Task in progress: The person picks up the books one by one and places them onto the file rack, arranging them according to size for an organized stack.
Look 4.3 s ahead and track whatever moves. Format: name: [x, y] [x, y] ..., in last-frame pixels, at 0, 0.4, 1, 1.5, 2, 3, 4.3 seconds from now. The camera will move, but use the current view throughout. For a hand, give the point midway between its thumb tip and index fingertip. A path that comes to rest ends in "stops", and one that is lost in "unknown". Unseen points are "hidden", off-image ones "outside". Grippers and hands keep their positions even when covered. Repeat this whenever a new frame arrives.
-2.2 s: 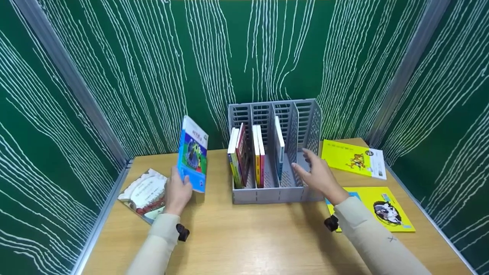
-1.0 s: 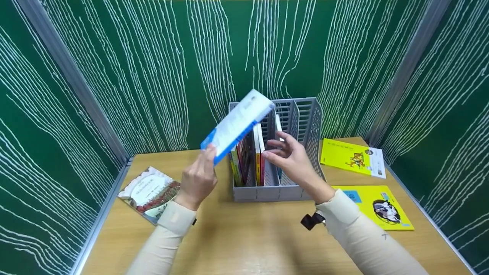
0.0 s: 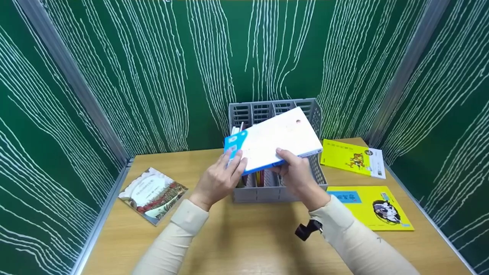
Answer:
blue and white book: [273, 141] [292, 131] [332, 119] [324, 126] [300, 135] [288, 144] [282, 147]
left hand: [253, 162] [247, 157] [246, 175] [252, 186] [252, 189] [249, 190] [249, 191]
right hand: [290, 141] [311, 135] [345, 126] [335, 133] [310, 141] [294, 148] [291, 156]

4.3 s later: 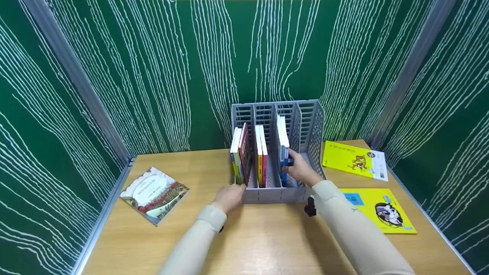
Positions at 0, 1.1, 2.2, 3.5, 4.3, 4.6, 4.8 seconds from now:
white book with red and green landscape cover: [154, 195] [154, 195] [155, 193] [189, 186] [193, 181] [195, 176] [196, 175]
left hand: [250, 191] [200, 189] [162, 207] [192, 198] [189, 187] [193, 182] [194, 181]
right hand: [293, 157] [302, 171] [304, 187] stops

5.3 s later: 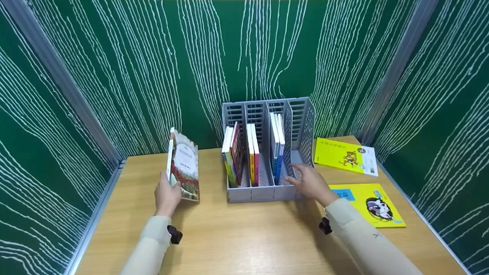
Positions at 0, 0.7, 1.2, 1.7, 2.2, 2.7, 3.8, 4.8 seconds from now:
white book with red and green landscape cover: [184, 166] [191, 139] [216, 130] [247, 137] [264, 144] [272, 137] [330, 114] [298, 137]
left hand: [184, 175] [192, 157] [207, 154] [236, 159] [253, 165] [252, 157] [236, 175] [244, 188]
right hand: [298, 169] [296, 146] [282, 145] [274, 148] [280, 146] [293, 141] [336, 130] [306, 146]

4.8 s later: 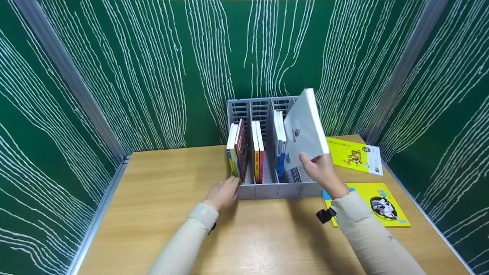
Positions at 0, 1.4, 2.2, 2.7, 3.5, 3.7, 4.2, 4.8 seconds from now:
white book with red and green landscape cover: [304, 134] [287, 141] [287, 144] stops
right hand: [311, 144] [294, 148] [295, 152] [309, 144] [341, 183] [342, 193] [341, 203] [339, 202]

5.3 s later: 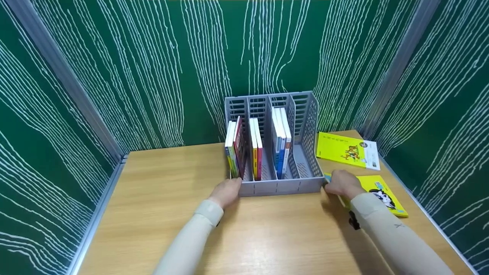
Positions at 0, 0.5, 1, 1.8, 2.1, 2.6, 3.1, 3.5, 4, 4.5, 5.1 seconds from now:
yellow book with blue title label: [366, 196] [372, 191] [357, 162] [350, 144] [352, 137] [354, 122] [324, 127] [300, 137] [292, 135] [289, 113] [275, 105]
left hand: [247, 185] [248, 184] [248, 184] [250, 177] [258, 165] [289, 153] [314, 144] [312, 143] [304, 136] [292, 119] [285, 119]
right hand: [340, 186] [345, 173] [356, 159] [375, 130] [387, 123] [401, 112] [376, 121] [358, 131] [351, 123] [343, 142] [335, 165]

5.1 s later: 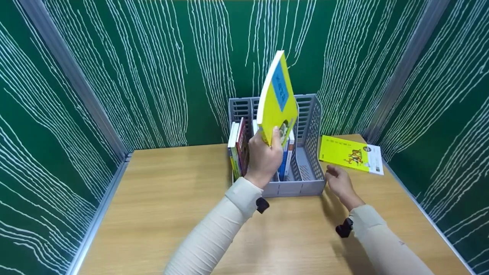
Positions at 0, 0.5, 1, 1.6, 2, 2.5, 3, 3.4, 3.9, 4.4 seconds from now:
yellow book with blue title label: [278, 107] [284, 122] [291, 131] [296, 137] [296, 139] [298, 143] [294, 145] [298, 147] stops
left hand: [288, 122] [294, 133] [301, 143] [306, 150] [307, 150] [309, 156] [307, 160] [310, 161] [305, 165] [267, 178]
right hand: [337, 168] [333, 171] [332, 171] [332, 171] [329, 174] [329, 174] [329, 174] [329, 174] [329, 174] [341, 163]

